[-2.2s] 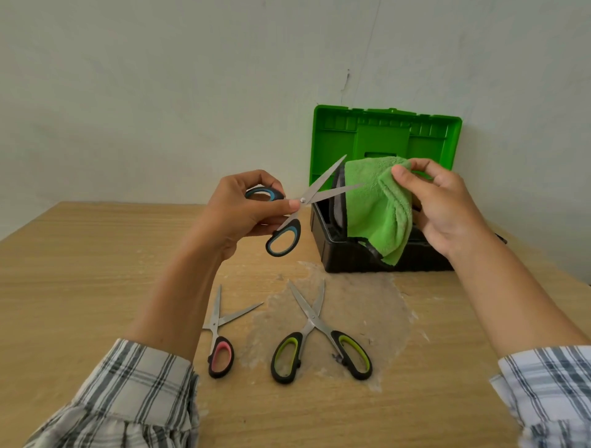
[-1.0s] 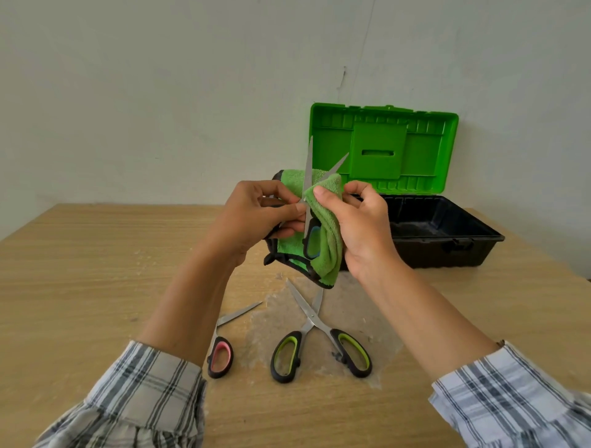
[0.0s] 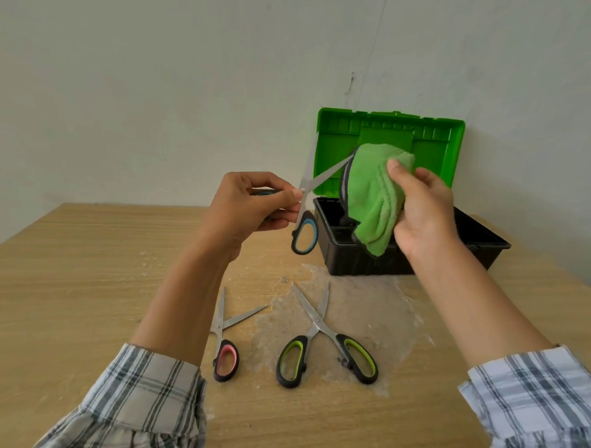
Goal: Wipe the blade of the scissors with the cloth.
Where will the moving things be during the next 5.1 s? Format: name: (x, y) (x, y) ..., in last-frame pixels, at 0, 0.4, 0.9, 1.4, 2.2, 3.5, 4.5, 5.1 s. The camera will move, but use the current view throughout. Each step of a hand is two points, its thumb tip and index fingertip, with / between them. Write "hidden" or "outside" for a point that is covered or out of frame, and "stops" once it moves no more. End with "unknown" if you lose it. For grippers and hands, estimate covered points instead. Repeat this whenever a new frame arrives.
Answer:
black and blue handled scissors: (305, 191) (318, 199) (318, 183) (314, 190) (309, 184) (309, 186) (312, 193) (316, 196)
green cloth with black trim: (373, 196) (333, 224) (333, 212) (340, 221) (344, 222) (351, 201) (335, 219) (337, 221)
left hand: (300, 193)/(298, 195) (316, 202)/(311, 201) (302, 178)/(301, 181) (304, 187)/(298, 185) (297, 172)/(282, 177) (303, 183)/(299, 177) (305, 190)/(300, 181) (311, 195)/(307, 186)
right hand: (386, 163)/(405, 168) (338, 186)/(357, 190) (340, 178)/(365, 185) (345, 186)/(369, 192) (357, 185)/(373, 189) (366, 165)/(371, 162) (329, 193)/(347, 181) (318, 185)/(353, 174)

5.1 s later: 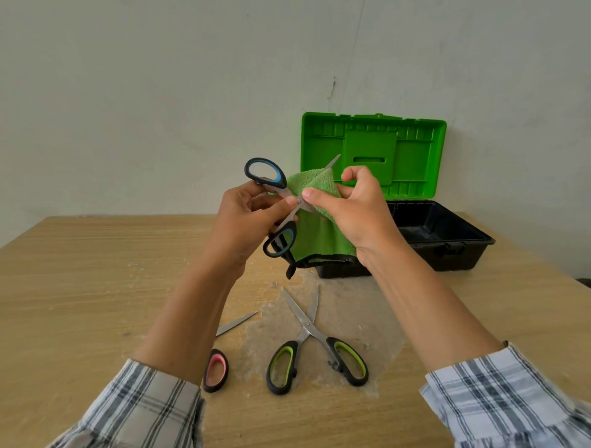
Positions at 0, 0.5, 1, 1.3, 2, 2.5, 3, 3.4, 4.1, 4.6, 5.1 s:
black and blue handled scissors: (299, 200) (294, 204) (283, 191) (292, 194) (284, 195) (299, 199) (301, 201) (296, 198) (287, 191) (300, 197) (312, 206)
green cloth with black trim: (320, 224) (320, 215) (346, 200) (320, 222) (356, 217) (325, 232) (328, 234) (346, 240) (381, 237) (386, 265) (376, 265)
left hand: (294, 200)/(289, 191) (290, 201)/(286, 195) (278, 189)/(273, 184) (286, 193)/(282, 187) (279, 194)/(276, 190) (294, 197)/(289, 190) (295, 201)/(290, 194) (289, 197)/(283, 191) (280, 191)/(248, 161) (291, 195)/(260, 167) (303, 204)/(274, 178)
right hand: (301, 190)/(335, 177) (319, 174)/(345, 171) (351, 167)/(347, 168) (313, 188)/(316, 181) (359, 183)/(352, 183) (301, 203)/(316, 192) (303, 207)/(319, 194) (325, 216)/(338, 201) (367, 215)/(375, 203) (371, 245)/(382, 233) (364, 244)/(370, 218)

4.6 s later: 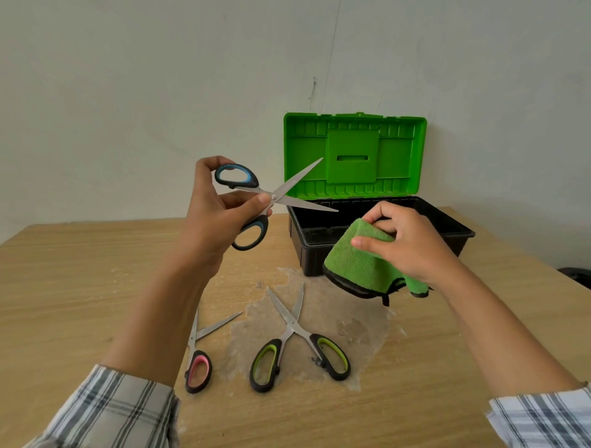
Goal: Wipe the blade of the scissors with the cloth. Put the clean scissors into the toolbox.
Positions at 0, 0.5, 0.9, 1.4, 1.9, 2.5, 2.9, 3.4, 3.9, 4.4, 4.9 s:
black and blue handled scissors: (274, 197) (289, 206) (286, 206) (295, 206) (308, 204) (351, 214) (361, 224) (348, 235) stops
green cloth with black trim: (365, 260) (354, 261) (345, 251) (350, 243) (368, 239) (403, 279) (397, 277) (395, 275) (396, 276) (366, 277) (315, 255)
left hand: (267, 195)/(236, 168) (279, 203)/(250, 178) (278, 205)/(258, 179) (286, 243)/(276, 190) (285, 229)/(277, 192) (328, 229)/(317, 206) (335, 233)/(332, 213) (330, 241)/(319, 225) (330, 227)/(328, 214) (257, 240)/(257, 230) (191, 341)/(179, 320)
right hand: (349, 241)/(360, 229) (342, 241)/(347, 215) (335, 217)/(340, 206) (347, 204)/(355, 178) (358, 220)/(367, 205) (347, 294)/(351, 278) (346, 298)/(347, 281) (345, 295)/(346, 279) (346, 296)/(347, 280) (351, 278)/(349, 262) (304, 238)/(307, 216)

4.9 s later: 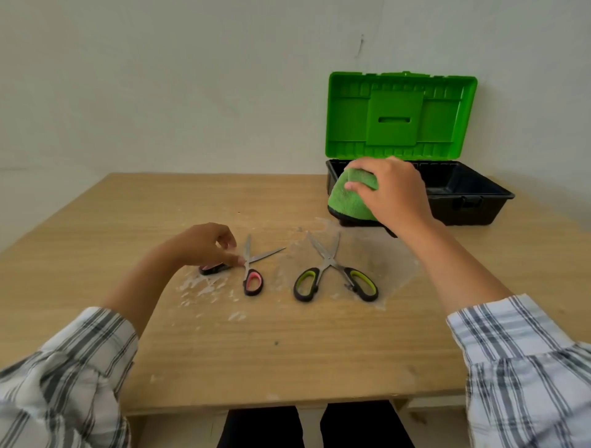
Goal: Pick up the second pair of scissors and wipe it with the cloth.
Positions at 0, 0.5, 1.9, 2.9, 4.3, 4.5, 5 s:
green cloth with black trim: (354, 197) (313, 197) (306, 191) (309, 173) (329, 154) (309, 158) (302, 164)
black and pink handled scissors: (248, 261) (239, 242) (284, 130) (275, 127) (279, 132) (287, 133) (292, 139)
left hand: (246, 261)/(235, 247) (230, 245)/(231, 244) (278, 136)/(272, 137) (274, 134)/(266, 130) (274, 139)/(269, 135) (283, 139)/(277, 137) (289, 144)/(282, 142)
right hand: (345, 181)/(349, 162) (302, 166)/(311, 152) (283, 157)/(291, 153) (321, 135)/(319, 139) (341, 135)/(335, 132) (321, 137)/(314, 132) (299, 146)/(303, 139)

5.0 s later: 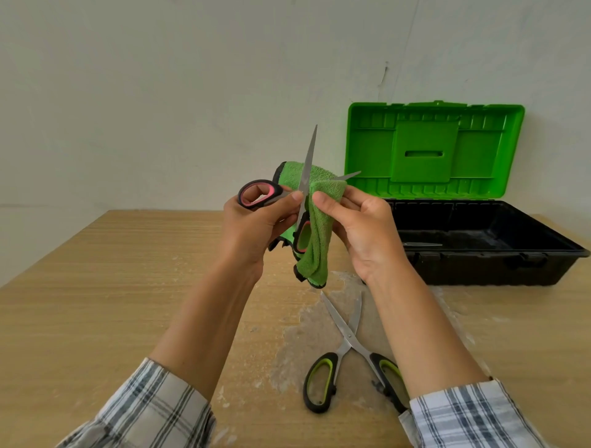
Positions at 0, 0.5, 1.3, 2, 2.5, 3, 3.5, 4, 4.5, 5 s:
green cloth with black trim: (317, 220) (318, 224) (340, 217) (352, 214) (333, 240) (358, 221) (343, 240) (328, 251) (336, 256) (380, 241)
black and pink handled scissors: (304, 191) (309, 192) (305, 196) (280, 192) (281, 198) (276, 206) (288, 220) (292, 229) (298, 228) (280, 224)
left hand: (300, 197)/(292, 193) (305, 200)/(298, 195) (302, 202)/(293, 197) (277, 194)/(266, 186) (277, 197)/(269, 188) (272, 204)/(267, 191) (285, 216)/(284, 206) (289, 223)/(287, 212) (293, 221)/(291, 211) (280, 218)/(278, 206)
right hand: (313, 199)/(317, 188) (314, 196)/(318, 191) (343, 185)/(343, 186) (372, 183)/(361, 177) (329, 207)/(327, 200) (369, 194)/(367, 183) (333, 206)/(322, 196) (315, 226)/(303, 209) (319, 225)/(320, 227) (375, 203)/(367, 203)

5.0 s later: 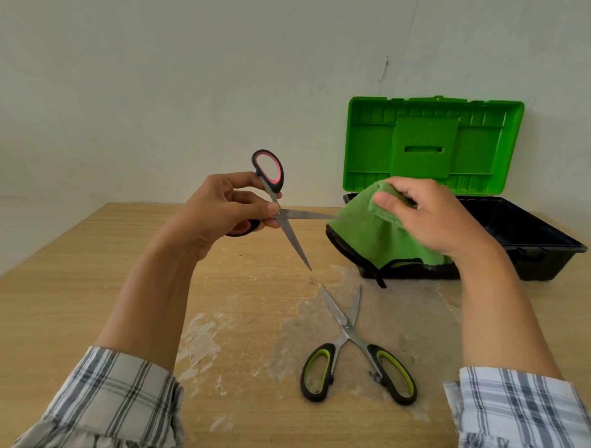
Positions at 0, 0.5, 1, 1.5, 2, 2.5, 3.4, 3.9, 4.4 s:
green cloth with black trim: (379, 233) (329, 236) (322, 244) (334, 248) (355, 242) (370, 206) (358, 201) (362, 209) (370, 190)
black and pink handled scissors: (280, 213) (297, 217) (298, 216) (306, 220) (297, 212) (285, 196) (282, 173) (310, 182) (315, 185)
left hand: (279, 207)/(277, 196) (297, 213)/(290, 201) (297, 203)/(293, 197) (303, 208)/(299, 203) (292, 202)/(292, 196) (279, 189)/(278, 183) (277, 177)/(265, 163) (277, 162)/(295, 180) (292, 186)/(331, 208)
right hand: (374, 195)/(366, 195) (309, 197)/(304, 190) (305, 212)/(306, 214) (317, 215)/(322, 225) (342, 208)/(339, 216) (382, 162)/(370, 165) (377, 155)/(367, 157) (363, 171)/(361, 166) (374, 165)/(372, 152)

